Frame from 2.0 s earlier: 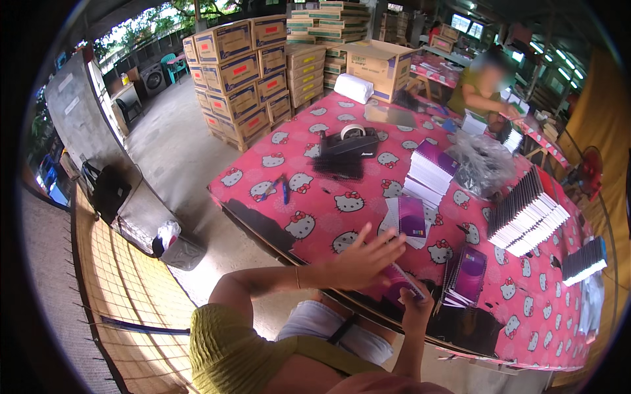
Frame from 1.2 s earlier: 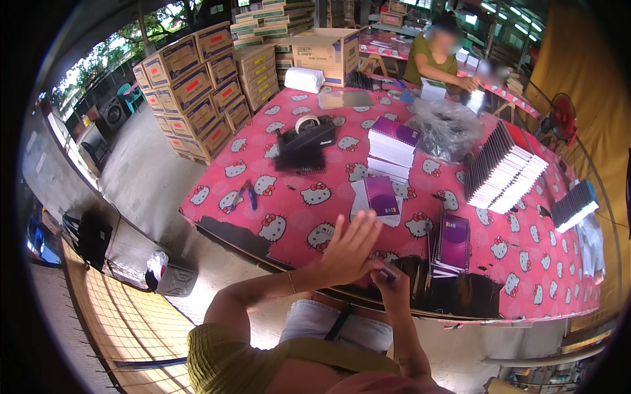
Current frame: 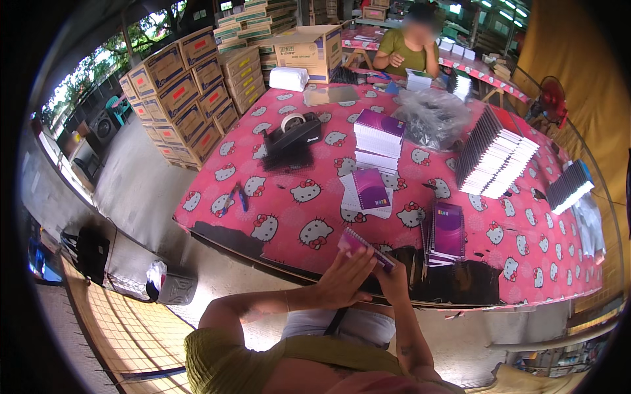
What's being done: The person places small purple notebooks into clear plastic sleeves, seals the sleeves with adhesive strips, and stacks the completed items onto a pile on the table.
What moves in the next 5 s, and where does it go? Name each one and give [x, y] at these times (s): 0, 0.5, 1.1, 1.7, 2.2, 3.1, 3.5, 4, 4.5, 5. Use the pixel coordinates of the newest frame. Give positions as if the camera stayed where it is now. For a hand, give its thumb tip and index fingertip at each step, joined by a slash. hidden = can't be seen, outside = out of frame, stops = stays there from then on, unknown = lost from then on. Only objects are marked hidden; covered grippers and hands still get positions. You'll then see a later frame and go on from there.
small purple notebook: [365, 253] [360, 251] [371, 262] [376, 267] [385, 264] [452, 226] stops
small purple notebook: [371, 188] [371, 188] [371, 188] [371, 188] [371, 188] [377, 198] [381, 248] [376, 257] [370, 254] [366, 253]
left hand: [371, 291]/[373, 253] [373, 285]/[376, 250] [376, 263]/[380, 251] [375, 263]/[374, 253] [375, 265]/[385, 254] [363, 205]/[372, 196] [367, 241]/[377, 227] [359, 258]/[369, 238] [321, 202]/[328, 179] [299, 171]/[302, 161]
right hand: [373, 262]/[370, 254] [370, 261]/[369, 251] [365, 266]/[367, 256] [390, 265]/[390, 262] [394, 262]/[395, 253] [394, 247]/[409, 221] [385, 254]/[397, 238] [377, 262]/[392, 250] [376, 259]/[382, 254] [373, 260]/[376, 251]

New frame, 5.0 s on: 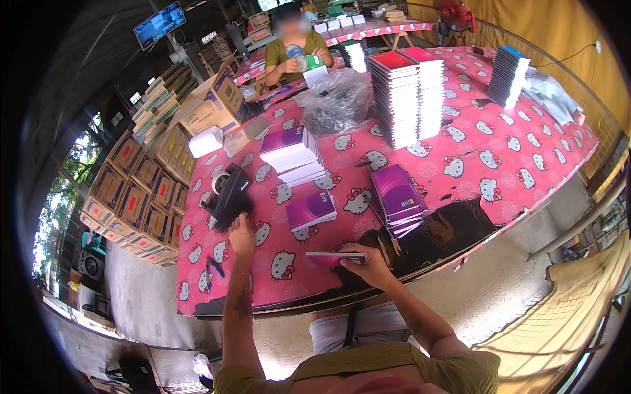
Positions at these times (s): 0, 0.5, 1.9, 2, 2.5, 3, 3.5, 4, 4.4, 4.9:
left hand: [248, 219]/[245, 210] [328, 263]/[326, 245] [306, 258]/[302, 251] [305, 261]/[301, 253] [310, 261]/[311, 249] [315, 261]/[313, 247] [339, 279]/[314, 249] [342, 277]/[317, 245] [335, 265]/[324, 237] [344, 281]/[328, 256]

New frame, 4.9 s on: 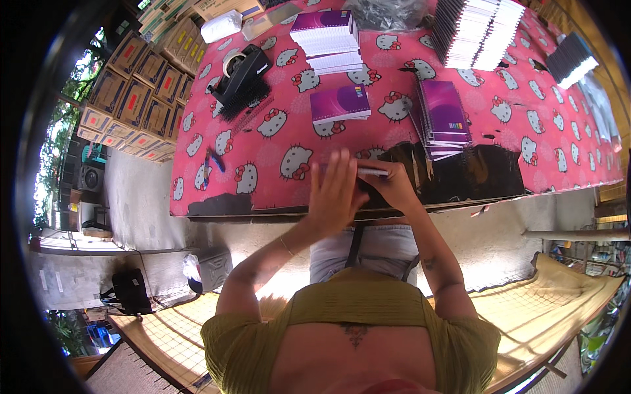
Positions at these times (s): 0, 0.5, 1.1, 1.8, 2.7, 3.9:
small purple notebook: [359, 172] [364, 165] [366, 165] [372, 173] [364, 178] [446, 110]
small purple notebook: [339, 102] [339, 102] [339, 102] [339, 102] [339, 102] [356, 111]
left hand: [365, 194]/[353, 161] [357, 171]/[354, 148] [379, 178]/[355, 136] [367, 176]/[365, 154] [363, 180]/[362, 168] [342, 123]/[346, 112]
right hand: [363, 174]/[358, 160] [360, 172]/[357, 162] [362, 172]/[357, 157] [358, 181]/[356, 165] [378, 173]/[384, 168] [385, 158]/[401, 122]

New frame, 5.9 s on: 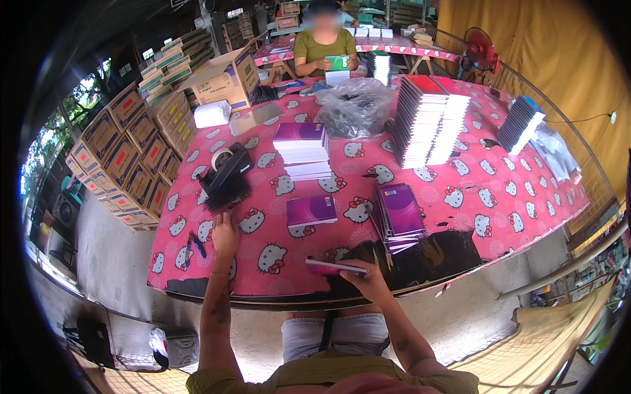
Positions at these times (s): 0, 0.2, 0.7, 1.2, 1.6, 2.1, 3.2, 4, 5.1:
black spiral binding coil: hidden hidden hidden hidden [273, 271] [299, 280] [300, 278] [284, 270] [293, 266]
left hand: [233, 222]/[230, 212] [232, 222]/[230, 213] [239, 230]/[238, 222] [237, 229]/[234, 220] [284, 262]/[280, 244] [307, 270]/[309, 258] [311, 270]/[308, 260] [293, 260]/[289, 246] [305, 264]/[303, 256]

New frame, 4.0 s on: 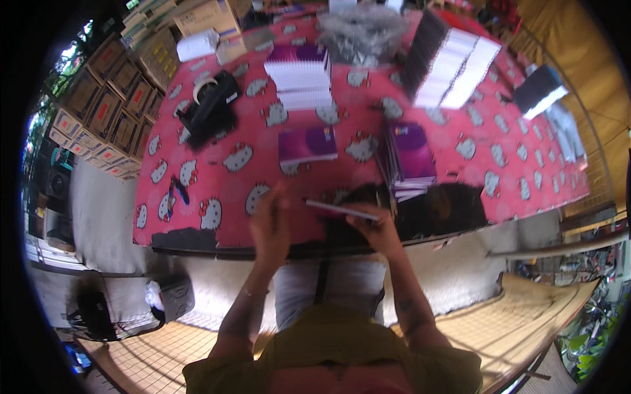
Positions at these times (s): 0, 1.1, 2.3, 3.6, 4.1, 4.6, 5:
left hand: [284, 203]/[279, 185] [298, 207]/[295, 198] [330, 214]/[308, 175] [341, 236]/[332, 198] [358, 232]/[344, 186] [346, 211]/[346, 189] [350, 212]/[349, 201]
right hand: [347, 219]/[345, 208] [346, 219]/[343, 209] [339, 211]/[339, 197] [337, 214]/[333, 202] [338, 211]/[334, 199] [339, 213]/[337, 196] [352, 215]/[353, 205]

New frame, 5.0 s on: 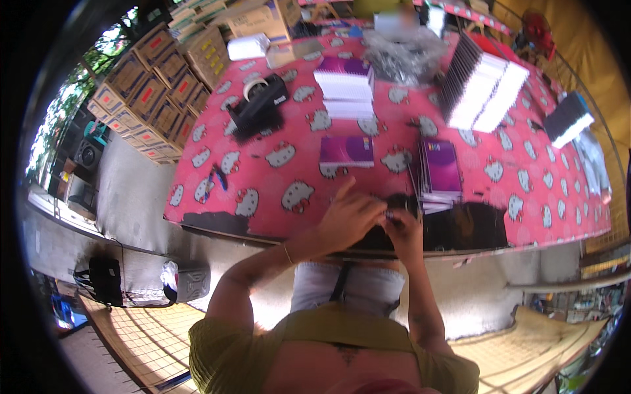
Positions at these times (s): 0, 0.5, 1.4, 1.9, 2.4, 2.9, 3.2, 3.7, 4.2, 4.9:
small purple notebook: [381, 217] [377, 217] [450, 157] [440, 164] stops
small purple notebook: [347, 151] [347, 151] [347, 151] [350, 152] [352, 156] [372, 206] [366, 208] [368, 207] [371, 207] [368, 213]
left hand: [380, 218]/[381, 208] [377, 215]/[378, 207] [353, 163]/[355, 148] [345, 168]/[350, 159] [344, 158]/[350, 152] [324, 157]/[322, 147] [265, 128]/[263, 121] [324, 197]/[328, 179] [330, 199]/[332, 187] [341, 206]/[344, 193]
right hand: [381, 223]/[384, 213] [391, 219]/[391, 207] [438, 193]/[447, 169] [382, 201]/[395, 170] [373, 196]/[387, 171] [381, 215]/[388, 204] [373, 214]/[376, 203] [373, 214]/[370, 201] [376, 212]/[374, 200] [376, 219]/[372, 208]

